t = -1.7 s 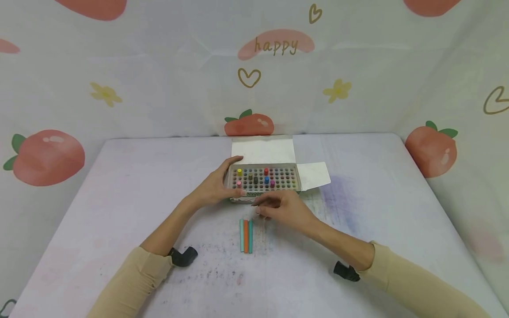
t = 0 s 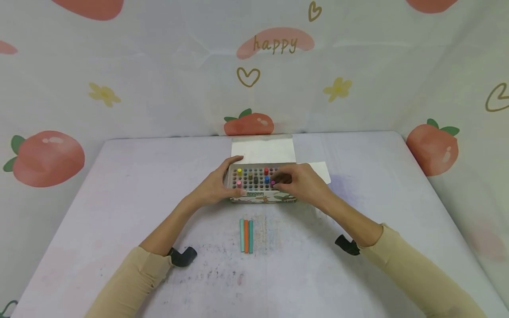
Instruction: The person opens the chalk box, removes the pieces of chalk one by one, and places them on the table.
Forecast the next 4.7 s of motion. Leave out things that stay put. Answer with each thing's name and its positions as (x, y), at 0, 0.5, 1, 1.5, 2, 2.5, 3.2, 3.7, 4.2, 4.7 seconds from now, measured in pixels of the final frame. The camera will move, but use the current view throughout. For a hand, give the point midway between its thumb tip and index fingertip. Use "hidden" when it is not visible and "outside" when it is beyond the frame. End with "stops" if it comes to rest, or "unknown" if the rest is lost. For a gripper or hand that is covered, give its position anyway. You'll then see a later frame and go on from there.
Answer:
magenta chalk stick: (273, 184) (272, 184) (273, 183) (273, 180) (274, 178) (274, 185) (266, 211) (260, 225) (258, 236) (254, 237)
right hand: (271, 186) (270, 186) (269, 183) (269, 178) (274, 172) (274, 175) (262, 197) (257, 211) (254, 222) (253, 223)

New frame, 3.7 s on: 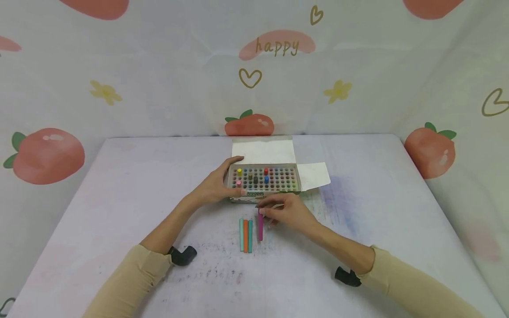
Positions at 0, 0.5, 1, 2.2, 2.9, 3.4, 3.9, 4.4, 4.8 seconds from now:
magenta chalk stick: (260, 225) (257, 235) stops
right hand: (257, 211) (254, 221) (253, 223) (262, 195) (266, 178) (264, 181) (263, 184) (262, 178) (264, 175)

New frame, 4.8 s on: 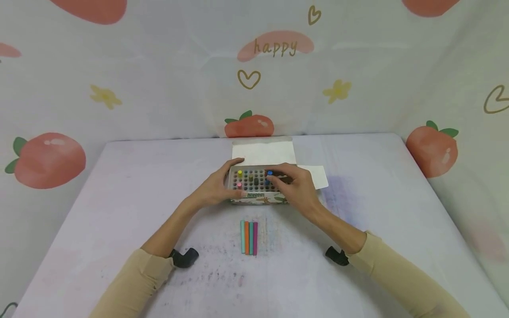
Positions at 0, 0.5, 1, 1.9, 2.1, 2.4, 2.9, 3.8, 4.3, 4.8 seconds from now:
blue chalk stick: (269, 178) (269, 180) (272, 191) (267, 216) (265, 224) (263, 231) (259, 238) stops
right hand: (265, 175) (267, 175) (271, 181) (262, 203) (260, 210) (258, 217) (258, 224) (259, 223) (260, 213) (265, 201)

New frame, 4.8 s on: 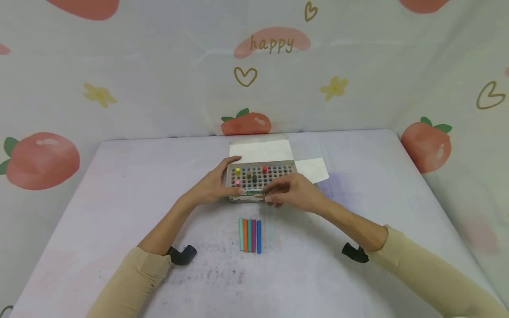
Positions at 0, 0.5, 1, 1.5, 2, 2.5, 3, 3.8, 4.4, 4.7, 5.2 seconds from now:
red chalk stick: (265, 170) (265, 170) (265, 170) (264, 170) (264, 168) (265, 166) (268, 167) (274, 195) (272, 219) (270, 227) (265, 236)
right hand: (263, 199) (266, 182) (265, 171) (260, 174) (259, 170) (261, 162) (266, 159) (271, 184) (269, 206) (266, 215) (262, 225)

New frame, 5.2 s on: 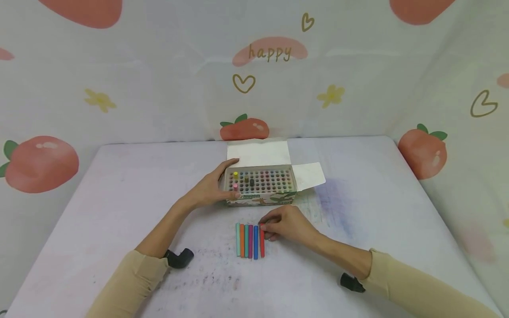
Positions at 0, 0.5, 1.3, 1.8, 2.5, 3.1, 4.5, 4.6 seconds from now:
right hand: (258, 230) (258, 229) (253, 205) (257, 190) (255, 179) (251, 185) (247, 183) (247, 181)

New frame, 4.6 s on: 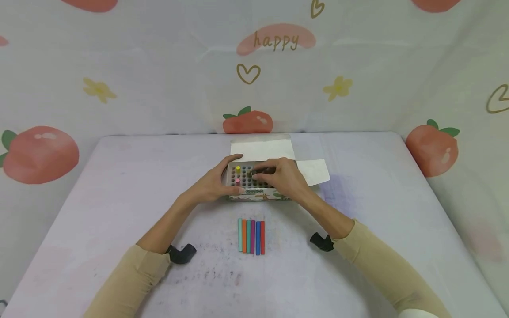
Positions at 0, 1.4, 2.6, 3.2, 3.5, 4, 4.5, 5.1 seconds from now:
dark gray chalk stick: (254, 175) (260, 172) (276, 194) (277, 210) (273, 218) (271, 231) (269, 237) (266, 238)
right hand: (250, 176) (258, 164) (277, 182) (277, 198) (272, 205) (268, 218) (266, 225) (266, 225)

